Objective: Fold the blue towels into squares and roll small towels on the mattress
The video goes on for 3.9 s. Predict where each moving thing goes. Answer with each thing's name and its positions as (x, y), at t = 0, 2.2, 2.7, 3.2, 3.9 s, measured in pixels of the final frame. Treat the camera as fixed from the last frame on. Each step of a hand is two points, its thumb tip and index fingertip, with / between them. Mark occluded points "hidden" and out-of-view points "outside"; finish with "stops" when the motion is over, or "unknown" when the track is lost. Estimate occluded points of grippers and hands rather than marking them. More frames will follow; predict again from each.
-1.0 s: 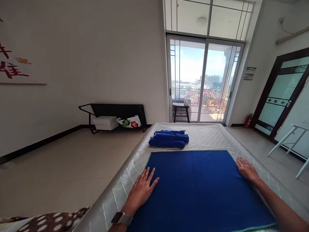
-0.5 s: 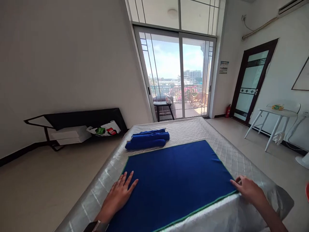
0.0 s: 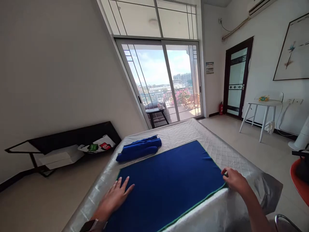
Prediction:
blue towel with green trim: (165, 182) (160, 191) (155, 195) (148, 198) (144, 196)
left hand: (132, 186)/(134, 180) (122, 166)/(123, 166) (112, 184)/(112, 187) outside outside

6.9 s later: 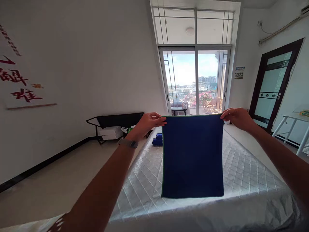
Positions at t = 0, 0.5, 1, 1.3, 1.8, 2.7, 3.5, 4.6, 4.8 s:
blue towel with green trim: (193, 157) (191, 155) (192, 167) stops
left hand: (169, 116)/(161, 118) (172, 171)/(171, 171) (169, 198)/(171, 198) (169, 200)/(170, 202) (190, 177)/(192, 179) (180, 184)/(174, 174) (190, 160)/(184, 155) (190, 159)/(185, 154) (200, 150)/(197, 147)
right hand: (224, 114)/(220, 119) (220, 159)/(219, 166) (224, 184)/(219, 186) (223, 188)/(220, 192) (208, 170)/(206, 163) (202, 161)/(203, 155) (201, 158)/(202, 153) (197, 147)/(199, 143) (198, 148)/(199, 144)

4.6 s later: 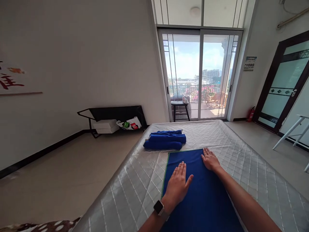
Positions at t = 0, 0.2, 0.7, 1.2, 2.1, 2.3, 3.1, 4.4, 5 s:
left hand: (192, 173)/(186, 163) (206, 160)/(201, 153) (178, 156)/(172, 150) (183, 153)/(178, 148) (182, 155)/(178, 149) (182, 155)/(178, 149) (205, 155)/(202, 151) (203, 155)/(197, 149) (177, 166)/(171, 159)

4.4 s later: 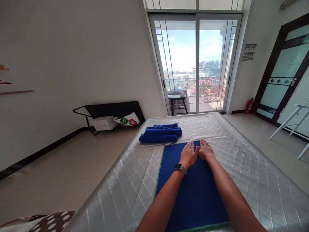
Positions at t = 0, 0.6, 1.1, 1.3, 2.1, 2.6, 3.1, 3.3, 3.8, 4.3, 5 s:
left hand: (198, 147)/(192, 142) (172, 158)/(167, 152) (173, 157)/(168, 151) (174, 157)/(169, 151) (175, 182)/(171, 169) (176, 184)/(174, 170) (188, 182)/(182, 168) (208, 187)/(200, 171) (171, 202)/(167, 185) (207, 199)/(198, 181) (193, 203)/(185, 186)
right hand: (197, 146)/(200, 139) (197, 146)/(201, 139) (202, 152)/(203, 145) (203, 163)/(205, 154) (202, 163)/(204, 154) (208, 183)/(210, 169) (209, 185)/(211, 171) stops

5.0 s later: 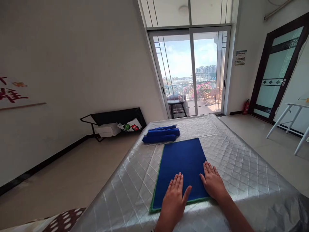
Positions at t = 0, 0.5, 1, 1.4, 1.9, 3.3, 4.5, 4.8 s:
left hand: (187, 187)/(181, 176) (163, 200)/(157, 191) (194, 173)/(190, 162) (163, 172)/(157, 166) (191, 159)/(188, 152) (173, 158)/(167, 153) (170, 153)/(165, 149) (171, 153)/(165, 149)
right hand: (200, 173)/(202, 162) (200, 173)/(202, 163) (200, 174)/(202, 163) (199, 174)/(201, 163) (200, 174)/(202, 163) (193, 150)/(196, 144) stops

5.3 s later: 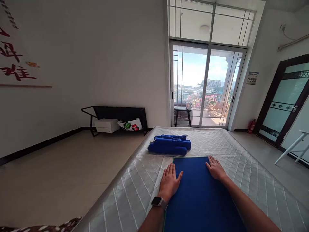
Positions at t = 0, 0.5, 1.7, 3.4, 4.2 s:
right hand: (206, 162)/(208, 156) (206, 162)/(208, 156) (205, 162)/(208, 155) (208, 172)/(211, 163) (218, 201)/(217, 184)

